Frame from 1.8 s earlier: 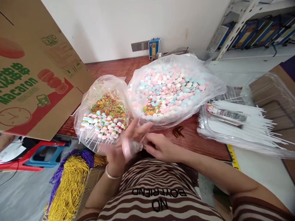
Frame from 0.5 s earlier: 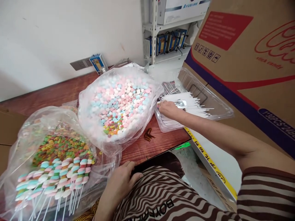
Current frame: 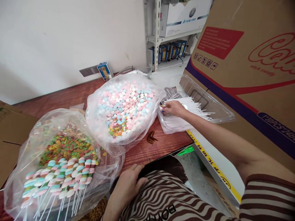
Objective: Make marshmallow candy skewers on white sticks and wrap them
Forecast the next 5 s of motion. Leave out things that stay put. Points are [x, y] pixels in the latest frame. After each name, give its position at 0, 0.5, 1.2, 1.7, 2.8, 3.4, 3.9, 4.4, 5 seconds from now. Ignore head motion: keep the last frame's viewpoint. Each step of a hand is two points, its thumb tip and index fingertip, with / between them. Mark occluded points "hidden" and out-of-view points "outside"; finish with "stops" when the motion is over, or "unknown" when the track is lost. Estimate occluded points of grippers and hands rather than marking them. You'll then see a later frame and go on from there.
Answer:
clear printed candy wrapper: [170, 107] [142, 137] [115, 157] [112, 156] [113, 161] [114, 160] [112, 158] [104, 162] [76, 190]
left hand: [144, 179]/[147, 168] [134, 147]/[146, 141] [118, 152]/[117, 158] [114, 153]/[115, 156] [114, 156]/[112, 159] [119, 156]/[118, 158] [109, 161]/[117, 155] [104, 153]/[109, 158] [66, 184]/[72, 193]
right hand: [164, 108]/[167, 110] [146, 138]/[150, 137] [120, 154]/[127, 155] [117, 153]/[126, 155] [124, 152]/[120, 154] [126, 153]/[120, 156] [121, 153]/[119, 157] [107, 155]/[106, 156] [99, 163]/[96, 164]

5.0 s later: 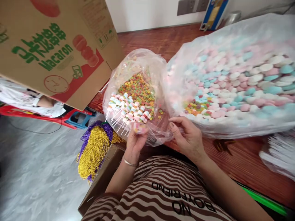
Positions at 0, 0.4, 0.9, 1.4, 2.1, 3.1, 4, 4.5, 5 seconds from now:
clear printed candy wrapper: [140, 129] [103, 140] [123, 124] [139, 120] [135, 120] [146, 117] [150, 120] [156, 116] [156, 116]
marshmallow skewer with white end: hidden [122, 103] [129, 104] [161, 121] [164, 124] [163, 125] [162, 127] [164, 125] [166, 124]
left hand: [136, 119]/[135, 127] [100, 136]/[102, 142] [118, 118]/[119, 125] [138, 114]/[139, 119] [143, 116]/[141, 120] [153, 113]/[149, 116] [157, 106]/[157, 111] [163, 107]/[165, 114] [150, 101]/[158, 97]
right hand: [168, 126]/[165, 124] [120, 111]/[118, 112] [149, 102]/[145, 101] [200, 124]/[193, 122] [200, 142]/[195, 138] [189, 148]/[184, 142] [182, 149]/[180, 147] [181, 144]/[176, 148] [187, 143]/[179, 145]

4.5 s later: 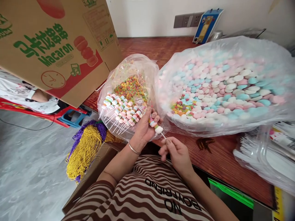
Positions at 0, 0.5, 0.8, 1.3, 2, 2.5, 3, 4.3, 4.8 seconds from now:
clear printed candy wrapper: [145, 113] [146, 113] [150, 114] [153, 110] [153, 114] [152, 113] [153, 113] [160, 118] [158, 115]
marshmallow skewer with white end: [152, 122] [154, 121] [155, 120] [159, 118] [157, 119] [156, 119] [157, 119] [161, 120] [159, 116]
left hand: [152, 105]/[153, 112] [141, 99]/[148, 97] [154, 100]/[154, 103] [154, 103]/[162, 106] [161, 105]/[162, 111] [157, 103]/[159, 108] [159, 103]/[161, 108] [173, 118]/[171, 117] [173, 125]/[175, 124]
right hand: [166, 139]/[162, 143] [170, 138]/[164, 141] [170, 137]/[163, 139] [171, 133]/[165, 139] [168, 133]/[164, 138] [164, 136]/[161, 140] [167, 135]/[165, 133] [171, 134]/[168, 136] [170, 133]/[166, 134]

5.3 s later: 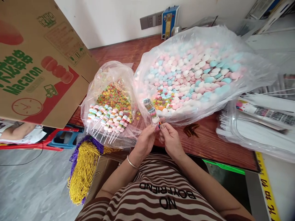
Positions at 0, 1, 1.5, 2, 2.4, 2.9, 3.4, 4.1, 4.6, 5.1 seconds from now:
clear printed candy wrapper: [151, 111] [154, 115] [149, 115] [157, 118] [158, 118] [168, 122] [180, 127] [178, 118] [179, 121] [201, 140]
marshmallow skewer with white end: [152, 112] [155, 116] [150, 116] [157, 119] [159, 118] [168, 123] [179, 127] [178, 119] [178, 121] [199, 139]
gold twist tie: hidden hidden hidden [197, 131] [201, 129] [201, 129] [170, 129] [171, 129] [169, 129] [174, 128]
left hand: [157, 125]/[162, 121] [163, 132]/[164, 132] [160, 129]/[157, 128] [165, 132]/[162, 131] [166, 131]/[162, 130] [164, 132]/[164, 133] [166, 133]/[168, 132] [174, 129]/[171, 132] [167, 130]/[170, 130] [163, 129]/[164, 123]
right hand: [161, 125]/[159, 132] [162, 132]/[161, 140] [201, 134]/[197, 134] [201, 132]/[199, 135] [202, 134]/[198, 135] [203, 135]/[200, 138] [171, 134]/[171, 137] [173, 130]/[175, 125] [173, 132]/[172, 137] [182, 131]/[181, 133]

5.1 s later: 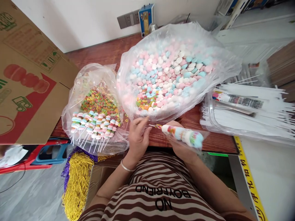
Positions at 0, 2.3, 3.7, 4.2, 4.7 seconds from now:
clear printed candy wrapper: [238, 101] [238, 98] [140, 132] [132, 131] [129, 129]
left hand: [149, 129]/[149, 123] [134, 151]/[134, 149] [139, 134]/[144, 127] [134, 126]/[136, 127] [131, 126]/[133, 126]
right hand: [165, 129]/[165, 131] [217, 99]/[212, 101] [143, 133]/[147, 135] [145, 123]/[147, 134] [139, 135]/[135, 132]

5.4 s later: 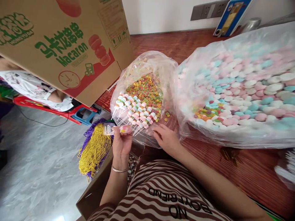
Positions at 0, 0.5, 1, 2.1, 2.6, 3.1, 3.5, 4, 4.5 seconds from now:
clear printed candy wrapper: [118, 130] [108, 131] [137, 123] [145, 124] [151, 122] [152, 120] [152, 120] [161, 125] [165, 124]
marshmallow skewer with blue-white end: hidden [125, 109] [156, 124] [166, 138] [163, 141] [179, 138] [180, 134] [179, 138] [174, 134]
left hand: [115, 124]/[120, 132] [105, 126]/[111, 134] [129, 115]/[134, 125] [148, 121]/[148, 124] [147, 111]/[151, 122] [151, 112]/[152, 117] [158, 117]/[154, 121] [166, 121]/[162, 122] [171, 112]/[171, 114]
right hand: [154, 132]/[151, 133] [127, 118]/[127, 120] [186, 126]/[180, 124] [194, 150]/[187, 143] [190, 156]/[182, 149] [202, 157]/[192, 151] [203, 158]/[196, 150] [203, 157]/[197, 158] [191, 154]/[188, 155]

